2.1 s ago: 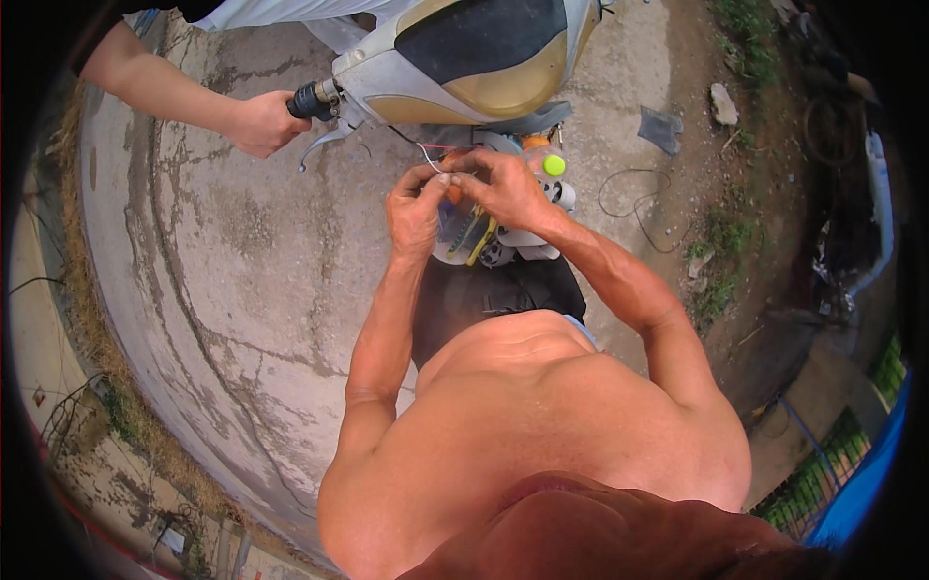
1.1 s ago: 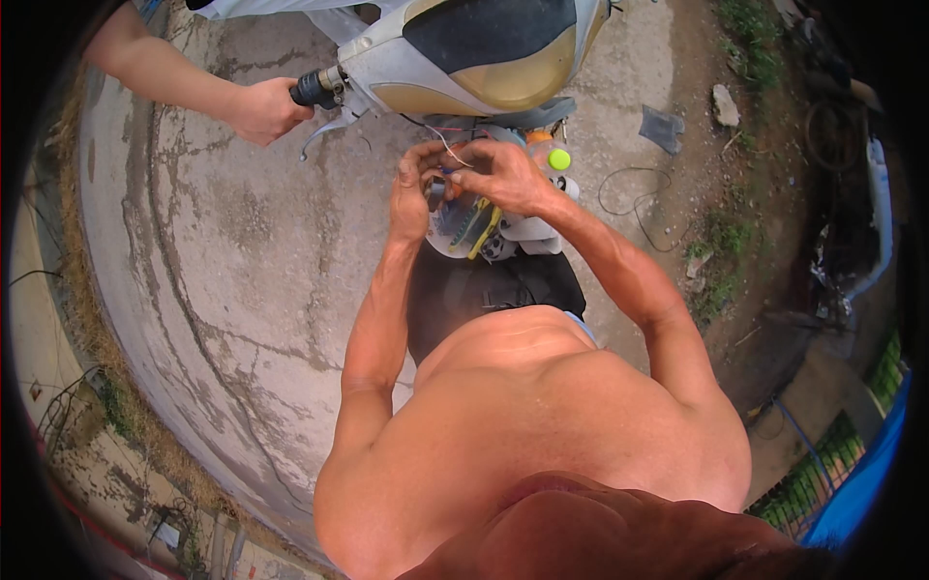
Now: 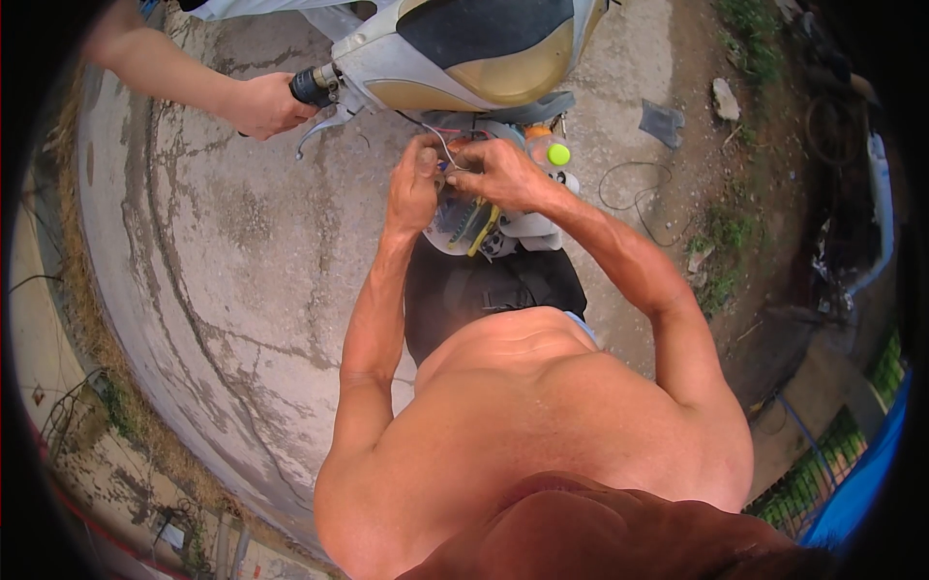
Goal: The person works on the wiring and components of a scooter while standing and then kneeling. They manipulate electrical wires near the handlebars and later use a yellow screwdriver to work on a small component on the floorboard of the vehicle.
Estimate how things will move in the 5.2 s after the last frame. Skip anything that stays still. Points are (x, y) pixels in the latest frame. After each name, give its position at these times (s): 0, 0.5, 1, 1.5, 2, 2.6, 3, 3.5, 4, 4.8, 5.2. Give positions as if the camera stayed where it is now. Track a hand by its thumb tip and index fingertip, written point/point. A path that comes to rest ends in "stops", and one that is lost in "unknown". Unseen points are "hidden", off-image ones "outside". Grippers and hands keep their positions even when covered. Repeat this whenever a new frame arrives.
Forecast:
thin electrical cable with black sleeve: (438, 136) (438, 129) (441, 132) (441, 134) (433, 139) (428, 137) (427, 136) (425, 147) (425, 139) (414, 135) (413, 140)
roll of black electrical tape: (438, 181) (439, 181) (436, 185) (433, 174) (441, 206) hidden hidden hidden hidden (436, 189) (421, 190)
left hand: (426, 148)/(439, 143) (421, 146)/(441, 139) (418, 152)/(441, 141) (458, 171)/(448, 157) (439, 197)/(445, 191) (445, 170)/(451, 166) (444, 173)/(450, 167) (444, 170)/(448, 175) (446, 168)/(453, 171) (460, 202)/(436, 167) (445, 197)/(425, 166)
right hand: (454, 182)/(459, 178) (461, 180)/(468, 170) (464, 167)/(462, 173) (458, 177)/(466, 172) (466, 184)/(467, 177) (468, 173)/(469, 166) (466, 172)/(469, 159) (466, 177)/(469, 167) (464, 170)/(455, 159) (452, 179)/(450, 171) (445, 177)/(445, 174)

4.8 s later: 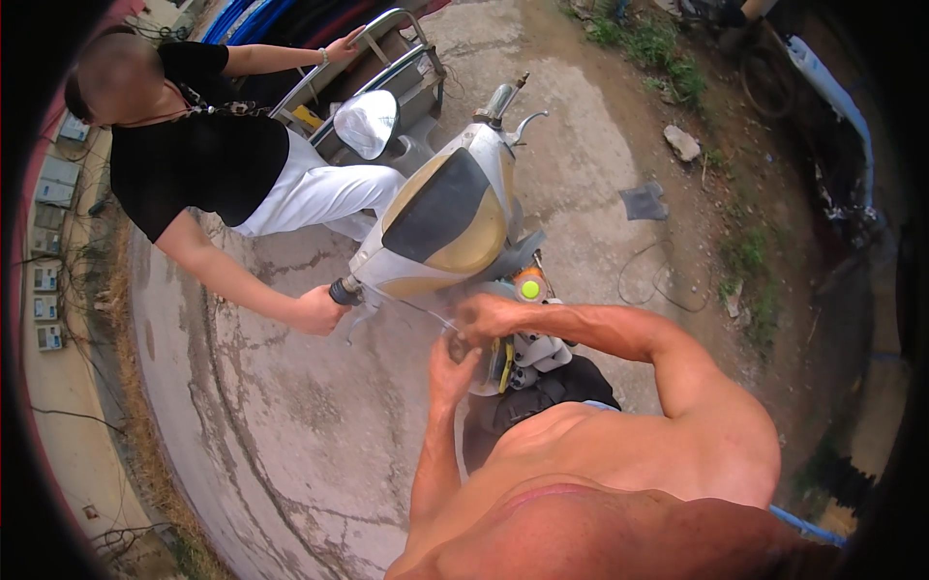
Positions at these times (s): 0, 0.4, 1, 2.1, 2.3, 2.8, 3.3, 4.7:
roll of black electrical tape: (457, 348) (447, 352) (443, 352) (447, 363) (449, 366) (449, 361) (450, 370) hidden
left hand: (478, 352)/(454, 331) (466, 352)/(446, 333) (459, 351)/(451, 348) (462, 359)/(456, 356) (463, 362)/(455, 358) (464, 355)/(457, 348) (464, 362)/(457, 356) (467, 354)/(464, 356)

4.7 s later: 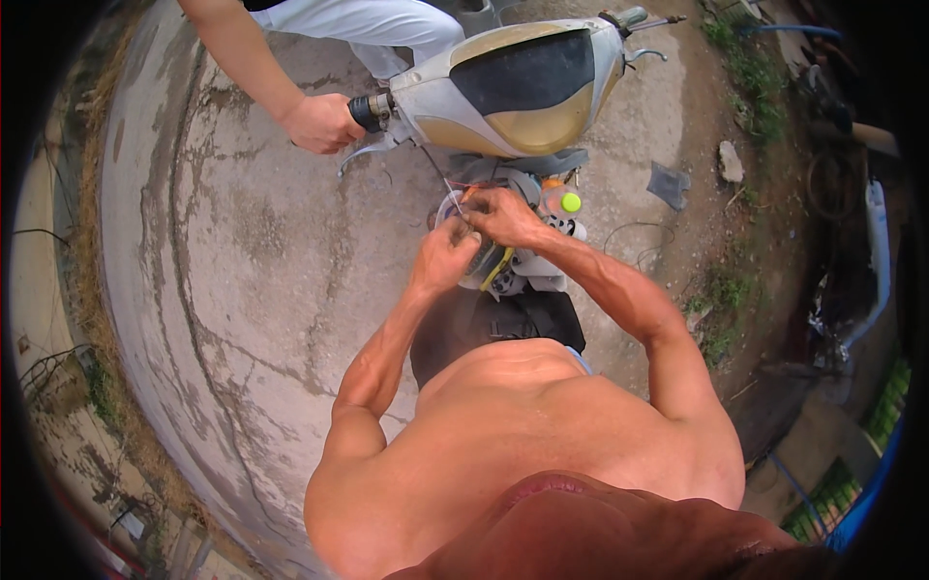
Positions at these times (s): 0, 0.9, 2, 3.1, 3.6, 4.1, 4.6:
thin electrical cable with black sleeve: (447, 186) (450, 179) (483, 171) (468, 176) (462, 182) stops
roll of black electrical tape: hidden hidden (370, 179) (381, 213) hidden hidden hidden
left hand: (471, 237)/(464, 236) (463, 264)/(467, 262) (376, 175)/(348, 155) (371, 194)/(351, 176) (414, 212)/(410, 193) (458, 226)/(468, 228) (357, 199)/(353, 190)
right hand: (467, 216)/(469, 216) (484, 210)/(466, 205) (508, 192)/(504, 196) (496, 205)/(491, 204) (487, 212)/(488, 208) stops

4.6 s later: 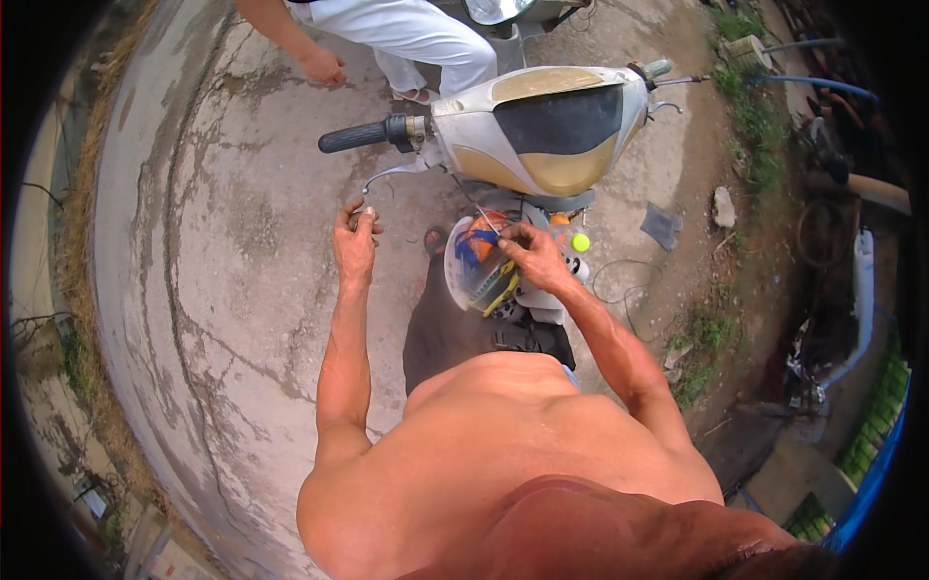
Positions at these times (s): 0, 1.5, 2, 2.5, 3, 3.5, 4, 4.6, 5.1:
thin electrical cable with black sleeve: (479, 209) (482, 207) (459, 199) stops
left hand: (376, 212)/(371, 202) (362, 184)/(331, 140) (352, 177)/(337, 134) (337, 154)/(341, 129) (338, 153)/(342, 131) (340, 149)/(343, 130) (338, 141)/(345, 141) (338, 140)/(347, 141) (343, 149)/(344, 129)
right hand: (503, 243)/(504, 240) (505, 249)/(505, 238) (415, 228)/(411, 217) (367, 183)/(379, 196) (363, 168)/(365, 183) stops

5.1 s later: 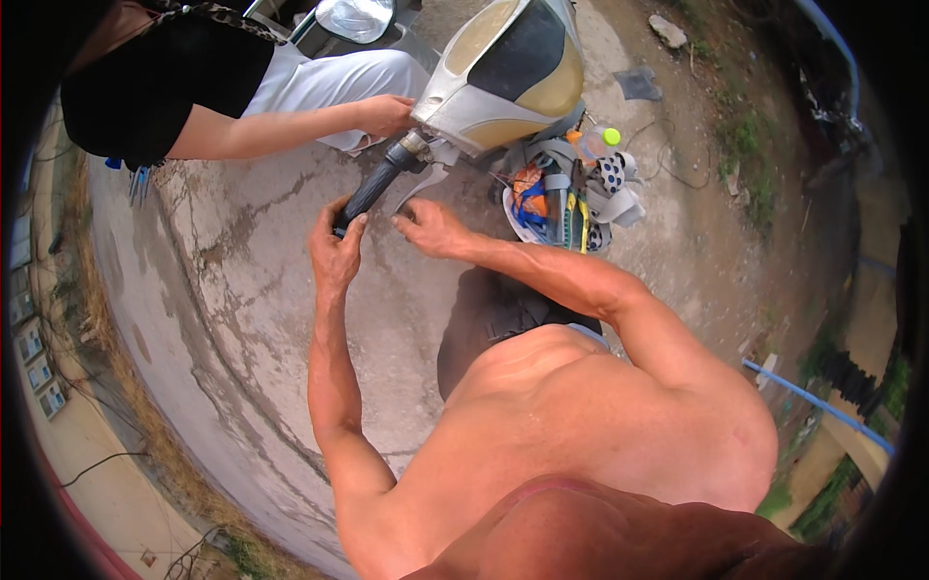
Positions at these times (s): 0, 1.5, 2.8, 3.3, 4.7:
left hand: (363, 213)/(349, 199) (364, 215)/(348, 202) (349, 208)/(356, 210) (441, 218)/(404, 187) (488, 300)/(476, 293)
right hand: (394, 221)/(406, 222) (396, 223)/(409, 225) (396, 224)/(410, 225) (440, 244)/(445, 240) (631, 256)/(626, 258)

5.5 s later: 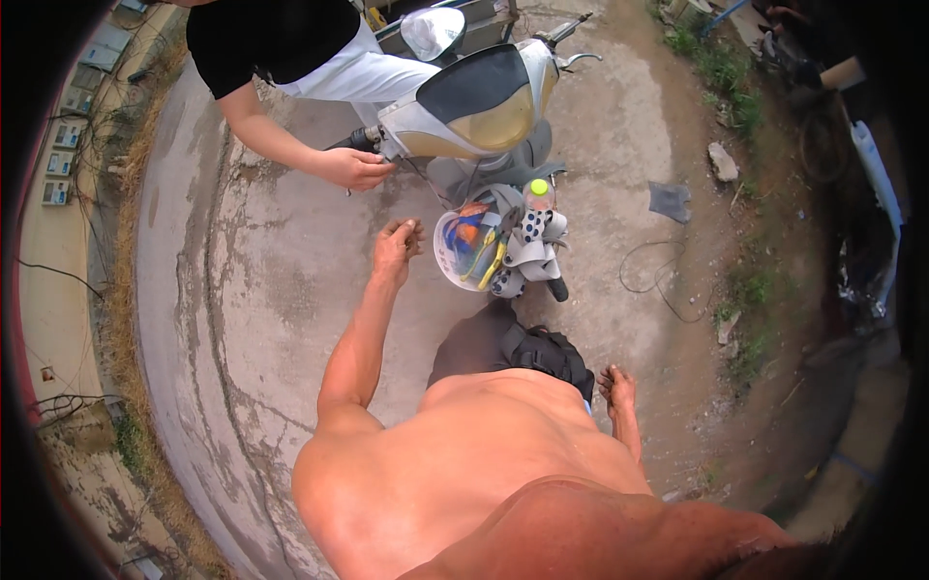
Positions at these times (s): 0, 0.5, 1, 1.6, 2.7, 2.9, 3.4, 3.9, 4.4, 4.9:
roll of black electrical tape: hidden (419, 190) (405, 189) (425, 237) (448, 214) (454, 227) (439, 220) (432, 214) (425, 216) (447, 214)
left hand: (411, 223)/(417, 220) (403, 169)/(412, 164) (382, 170)/(394, 164) (404, 214)/(413, 208) (438, 193)/(443, 190) (445, 202)/(449, 200) (433, 204)/(430, 200) (432, 194)/(432, 194) (407, 199)/(414, 194) (435, 191)/(439, 187)
right hand: (612, 366)/(608, 367) (617, 348)/(613, 350) (649, 339)/(645, 342) (689, 306)/(686, 311) (665, 332)/(661, 336) (687, 309)/(683, 314) (703, 332)/(700, 337) (692, 293)/(688, 298) (671, 227)/(666, 232) (525, 195)/(521, 193)

